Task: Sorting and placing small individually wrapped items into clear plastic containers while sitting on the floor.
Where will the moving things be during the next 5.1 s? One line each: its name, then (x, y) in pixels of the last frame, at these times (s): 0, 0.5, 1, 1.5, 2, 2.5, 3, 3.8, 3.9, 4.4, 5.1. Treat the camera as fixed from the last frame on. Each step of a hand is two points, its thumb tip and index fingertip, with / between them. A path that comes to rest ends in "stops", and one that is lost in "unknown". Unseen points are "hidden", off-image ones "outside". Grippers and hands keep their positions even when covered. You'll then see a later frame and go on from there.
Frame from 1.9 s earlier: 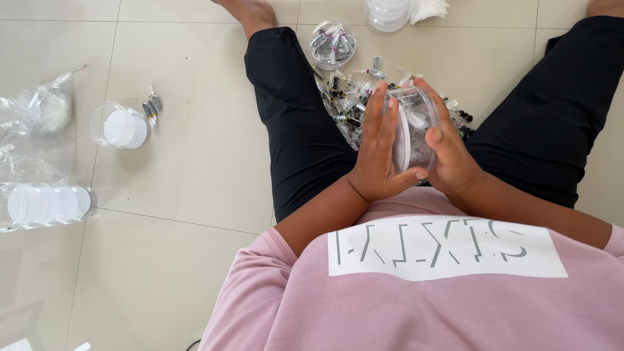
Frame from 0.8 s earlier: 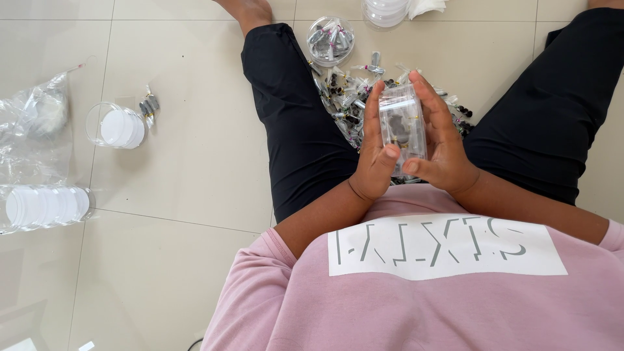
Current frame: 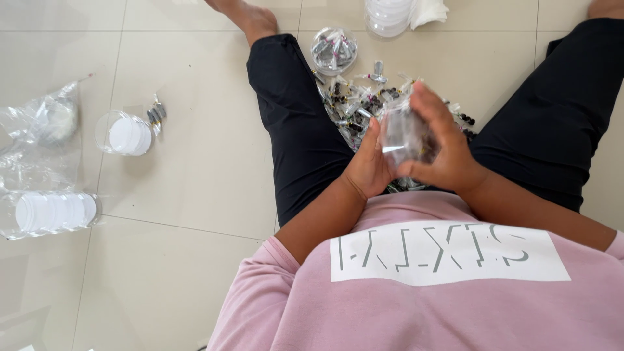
clear round container filled with wrapped items: (408, 135) (405, 140) (397, 152) (402, 143) (397, 138) (395, 141) (403, 148) (407, 137) (402, 137) (408, 141) (402, 138)
left hand: (373, 111)/(415, 109) (375, 134)/(389, 99) (361, 121)/(410, 118) (370, 133)/(388, 98) (403, 170)/(370, 105) (383, 142)/(372, 96) (368, 118)/(411, 105) (406, 154)/(381, 102) (369, 128)/(384, 100) (375, 121)/(399, 97) (365, 116)/(408, 107)
right hand: (397, 175)/(412, 95) (389, 181)/(404, 106) (391, 205)/(381, 136) (392, 188)/(399, 113) (400, 170)/(409, 100) (419, 174)/(423, 93) (392, 200)/(393, 134) (421, 141)/(415, 92) (414, 149)/(419, 94) (395, 188)/(401, 116) (393, 181)/(402, 105)

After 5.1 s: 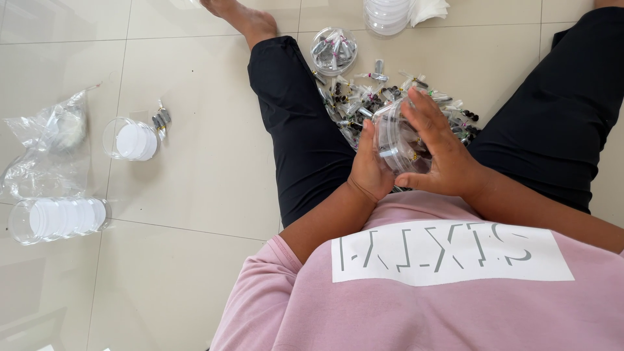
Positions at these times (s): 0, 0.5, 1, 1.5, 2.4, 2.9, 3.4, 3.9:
clear round container filled with wrapped items: (402, 138) (401, 134) (413, 132) (397, 138) (413, 133) (347, 83) (423, 131) (409, 126)
left hand: (364, 118)/(407, 106) (398, 150)/(373, 98) (430, 168)/(396, 102) (393, 134)/(379, 119) (397, 139)/(383, 119) (339, 88)/(324, 87) (401, 128)/(404, 124) (389, 122)/(386, 118)
right hand: (394, 182)/(401, 105) (405, 155)/(411, 92) (424, 118)/(409, 93) (385, 177)/(393, 109) (435, 114)/(422, 109) (445, 102)/(434, 96) (432, 106)/(421, 100) (447, 124)/(477, 50)

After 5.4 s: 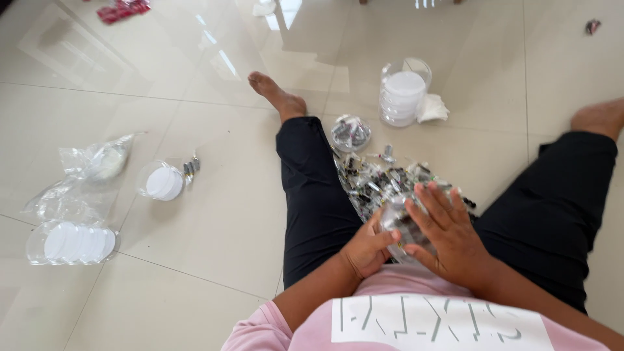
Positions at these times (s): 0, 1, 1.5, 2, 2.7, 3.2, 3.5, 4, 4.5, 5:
clear round container filled with wrapped items: (408, 226) (410, 237) (409, 234) (409, 239) (409, 234) (406, 237) stops
left hand: (402, 232)/(401, 204) (401, 233)/(401, 210) (397, 231)/(398, 206) (398, 233)/(400, 215) (395, 231)/(399, 213) (399, 243)/(403, 217) (391, 231)/(398, 211) stops
right hand: (404, 249)/(404, 203) (399, 242)/(396, 202) (406, 246)/(408, 200) (398, 243)/(394, 203) (398, 246)/(396, 206) (389, 257)/(387, 212) (389, 261)/(383, 218) (389, 255)/(384, 215) (390, 250)/(385, 208) (393, 250)/(389, 210)

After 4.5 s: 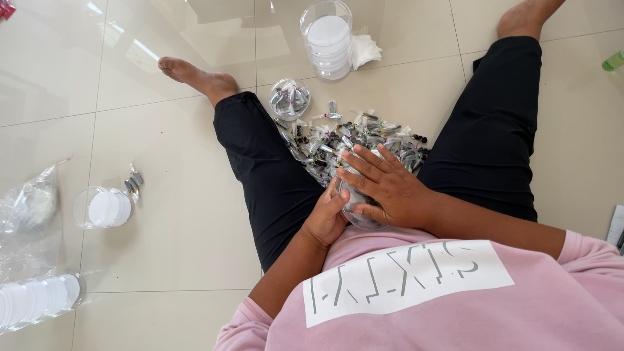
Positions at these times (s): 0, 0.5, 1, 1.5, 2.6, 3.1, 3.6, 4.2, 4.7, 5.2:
clear round container filled with wrapped items: (366, 196) (364, 196) (367, 196) (368, 196) (365, 189) (366, 192) (364, 184) (347, 131) (294, 87) (286, 86)
left hand: (349, 190)/(352, 168) (346, 192)/(349, 171) (351, 191)/(354, 171) (356, 193)/(358, 165) (349, 189)/(350, 164) (347, 186)/(351, 170) (345, 183)/(347, 167) (285, 132)/(291, 130) (264, 93)/(264, 100) (262, 92)/(261, 99)
right hand: (351, 211)/(336, 172) (355, 210)/(341, 172) (355, 211)/(342, 171) (357, 212)/(344, 171) (362, 199)/(351, 158) (362, 198)/(354, 158) (369, 186)/(361, 146) (365, 124)/(362, 119) (312, 82)/(315, 78) (306, 82)/(309, 73)

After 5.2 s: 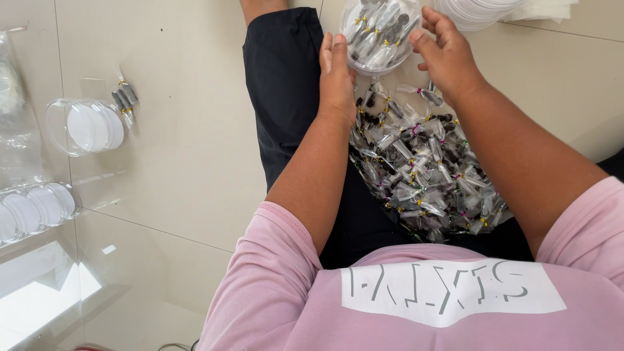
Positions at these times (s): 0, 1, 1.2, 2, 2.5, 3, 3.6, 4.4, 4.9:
empty clear round container with white base: outside outside outside (479, 203) (463, 315) outside outside (493, 329) outside
left hand: (339, 40)/(328, 32) (383, 52)/(341, 43) (386, 55)/(342, 47) (410, 155)/(409, 139) (420, 280)/(495, 285) (469, 343)/(557, 340) outside (471, 320)/(516, 272) outside
right hand: (417, 34)/(427, 9) (465, 3)/outside (475, 1)/outside (465, 242)/(491, 175) outside outside outside/(573, 324) outside outside/(564, 310)

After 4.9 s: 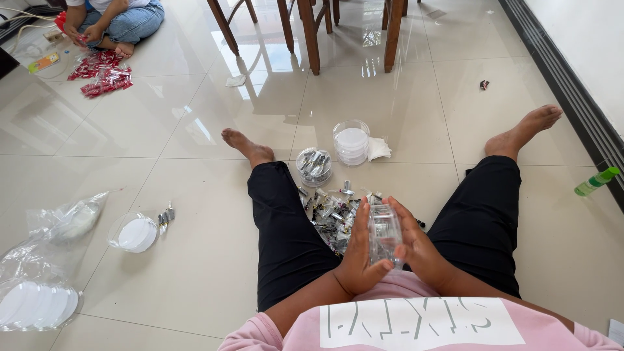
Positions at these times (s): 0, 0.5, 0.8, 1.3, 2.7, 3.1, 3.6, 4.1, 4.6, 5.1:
left hand: (390, 263)/(367, 207) (370, 234)/(368, 200) (369, 230)/(368, 205) (408, 280)/(382, 210) (379, 243)/(371, 207) (408, 276)/(382, 206) (396, 264)/(368, 205) (399, 277)/(370, 207) (394, 263)/(369, 205) (396, 270)/(368, 207)
right hand: (398, 247)/(388, 201) (395, 241)/(397, 197) (379, 271)/(389, 205) (412, 222)/(392, 202) (391, 260)/(391, 202) (411, 225)/(391, 204) (393, 251)/(391, 202) (408, 231)/(394, 201) (395, 253)/(395, 200) (402, 244)/(394, 200)

